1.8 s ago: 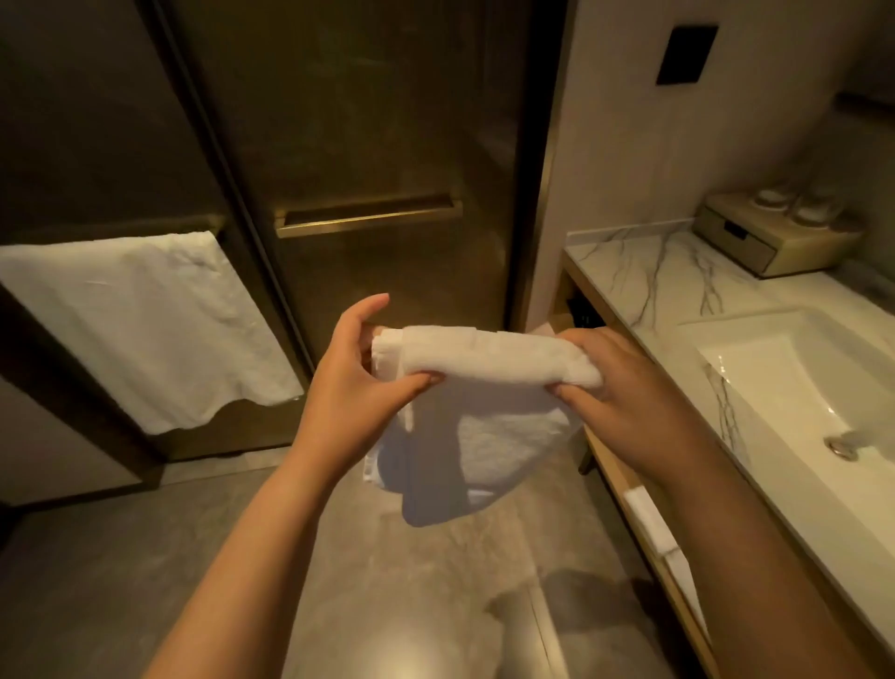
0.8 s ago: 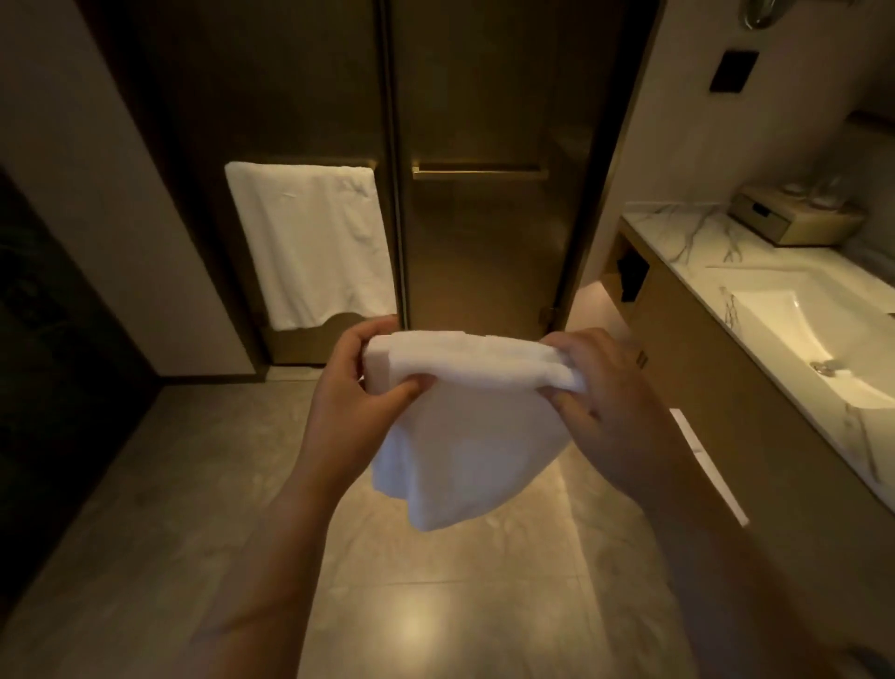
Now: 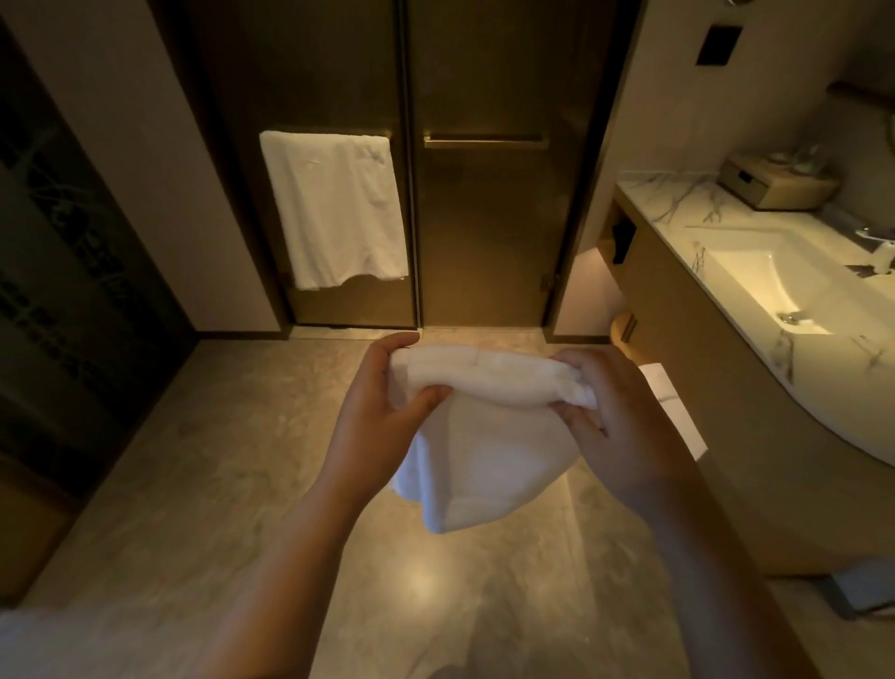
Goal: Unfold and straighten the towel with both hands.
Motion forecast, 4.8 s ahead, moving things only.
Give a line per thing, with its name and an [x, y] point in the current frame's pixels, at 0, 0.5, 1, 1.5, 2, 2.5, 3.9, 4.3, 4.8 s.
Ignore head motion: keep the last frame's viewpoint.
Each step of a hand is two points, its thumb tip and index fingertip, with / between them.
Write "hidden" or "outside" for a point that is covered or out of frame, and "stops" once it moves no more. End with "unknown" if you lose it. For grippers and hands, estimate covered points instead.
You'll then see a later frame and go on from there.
white hand towel: [487, 431] [289, 394] [189, 356] [224, 324] [246, 317] [266, 330] [250, 354] [223, 384] [230, 362]
left hand: [446, 383]/[419, 332] [247, 349]/[222, 298] [125, 323]/[148, 283] [204, 278]/[187, 262] [256, 277]/[246, 257] [269, 276]/[277, 253] [249, 281]/[257, 262] [215, 284]/[219, 261] [219, 292]/[220, 281]
right hand: [551, 400]/[547, 362] [349, 360]/[349, 318] [250, 323]/[257, 286] [278, 291]/[289, 282] [265, 270]/[281, 247] [276, 261]/[309, 258] [289, 298]/[298, 275] [247, 308]/[249, 297] [255, 282]/[256, 264]

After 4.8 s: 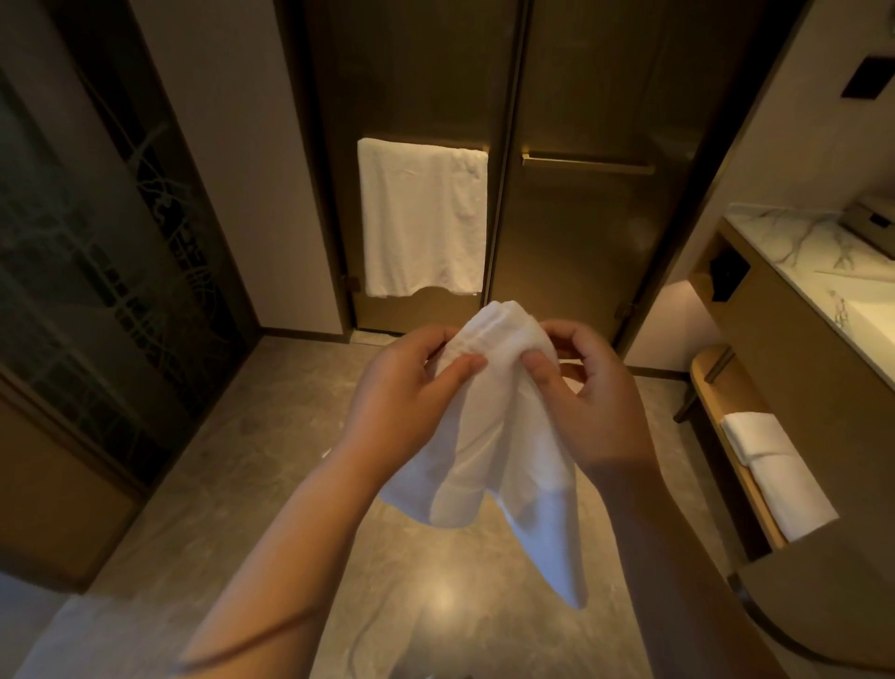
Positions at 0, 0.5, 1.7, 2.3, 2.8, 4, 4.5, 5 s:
white hand towel: [492, 441] [512, 453] [485, 461] [509, 421] [460, 450] [505, 429] [491, 443] [512, 472]
left hand: [483, 357]/[484, 343] [497, 388]/[486, 361] [499, 378]/[488, 369] [470, 367]/[464, 352] [490, 341]/[480, 342] [494, 349]/[513, 350] [458, 337]/[470, 341] [506, 353]/[515, 321]
right hand: [521, 347]/[525, 327] [560, 328]/[560, 320] [521, 381]/[521, 359] [560, 351]/[560, 334] [528, 337]/[522, 340] [512, 341]/[506, 336] [545, 333]/[537, 338] [529, 357]/[519, 351]

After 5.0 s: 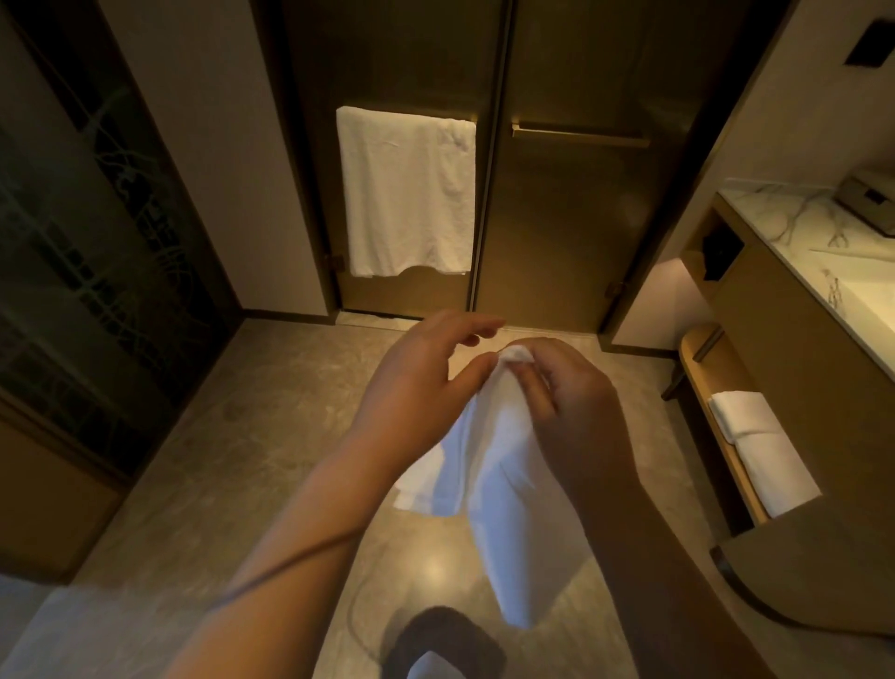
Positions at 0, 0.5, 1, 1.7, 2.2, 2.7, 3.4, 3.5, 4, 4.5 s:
white hand towel: [503, 483] [501, 496] [465, 469] [515, 471] [446, 485] [475, 486] [472, 500] [469, 491] [506, 443] [522, 454]
left hand: [497, 354]/[507, 318] [522, 350]/[528, 344] [478, 318]/[484, 306] [477, 325]/[490, 319] [484, 344]/[494, 336] [484, 355]/[502, 350] [513, 374]/[521, 362] [498, 364]/[510, 362] [386, 315]/[392, 308] [384, 325]/[387, 321]
right hand: [521, 357]/[510, 349] [521, 354]/[520, 354] [503, 383]/[506, 378] [533, 350]/[532, 350] [502, 370]/[506, 359] [487, 379]/[494, 361] [512, 379]/[509, 367] [513, 374]/[507, 369] [624, 321]/[623, 314] [700, 332]/[696, 324]

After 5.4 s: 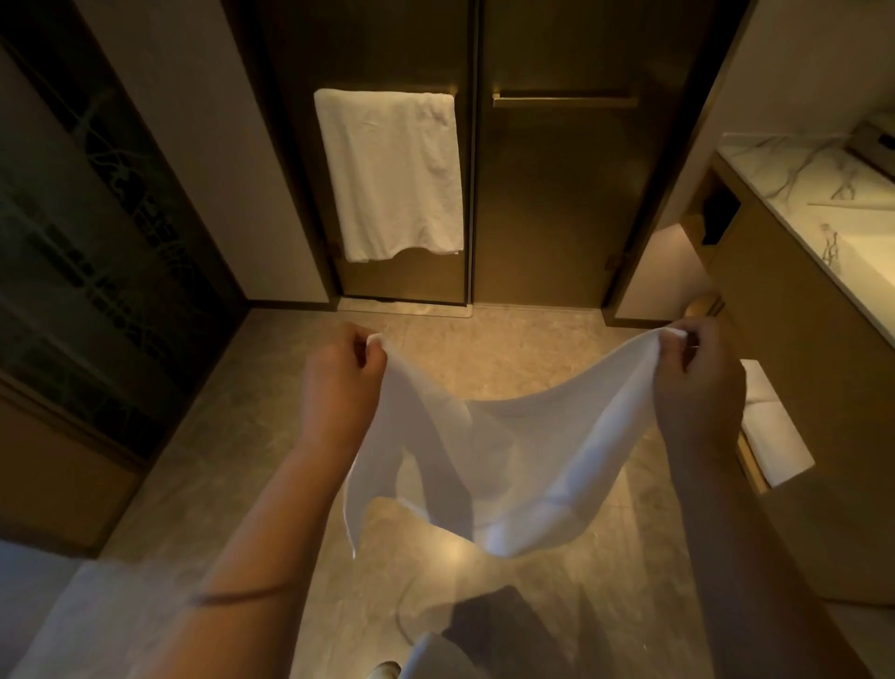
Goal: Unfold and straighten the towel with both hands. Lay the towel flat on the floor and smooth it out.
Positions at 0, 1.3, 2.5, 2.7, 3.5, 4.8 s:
white hand towel: [501, 459] [502, 302] [595, 229] [593, 219] [557, 189] [540, 302]
left hand: [377, 340]/[379, 340] [449, 229]/[451, 232] [545, 189]/[545, 193] [545, 186]/[546, 191] [528, 153]/[530, 157] [512, 290]/[513, 290]
right hand: [667, 329]/[665, 325] [598, 245]/[598, 245] [651, 197]/[649, 201] [647, 198]/[646, 202] [607, 165]/[607, 167] [565, 282]/[565, 286]

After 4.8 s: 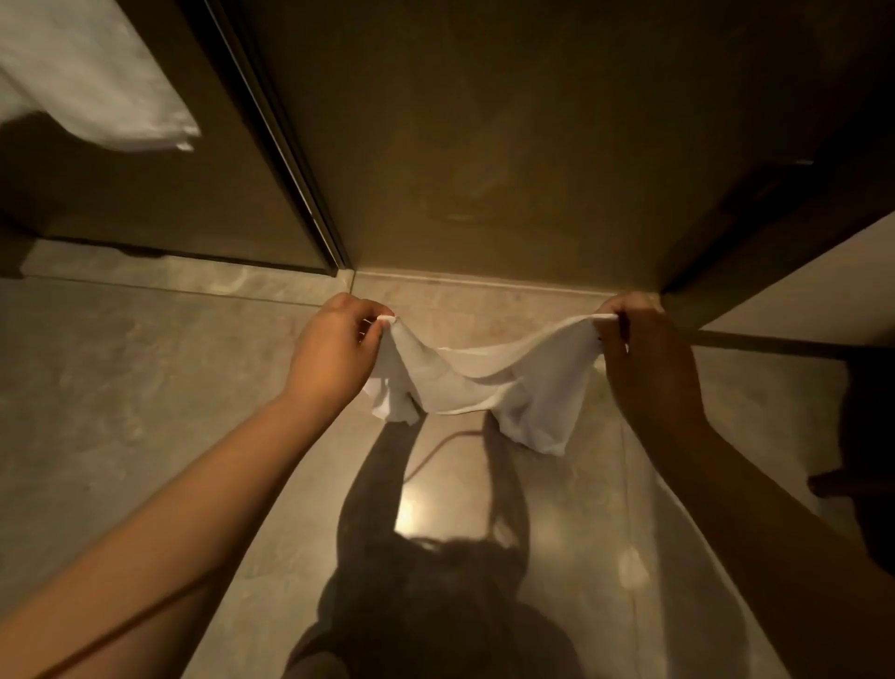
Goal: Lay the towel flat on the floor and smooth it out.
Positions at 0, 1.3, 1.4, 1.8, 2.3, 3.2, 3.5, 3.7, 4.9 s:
white hand towel: [487, 381] [441, 424] [442, 421] [446, 421] [459, 423] [481, 462] [480, 453] [477, 449] [464, 461]
left hand: [385, 317]/[393, 314] [405, 399]/[400, 359] [407, 398]/[401, 357] [403, 390]/[409, 365] [408, 412]/[426, 397] [449, 507]/[461, 474] [451, 451]/[461, 410] [444, 455]/[441, 408] [482, 456]/[483, 410]
right hand: [600, 308]/[596, 319] [473, 413]/[492, 377] [474, 420]/[494, 381] [500, 416]/[508, 395] [526, 423]/[525, 417] [551, 474]/[542, 457] [514, 459]/[503, 413] [508, 460]/[508, 414] [544, 419]/[529, 394]

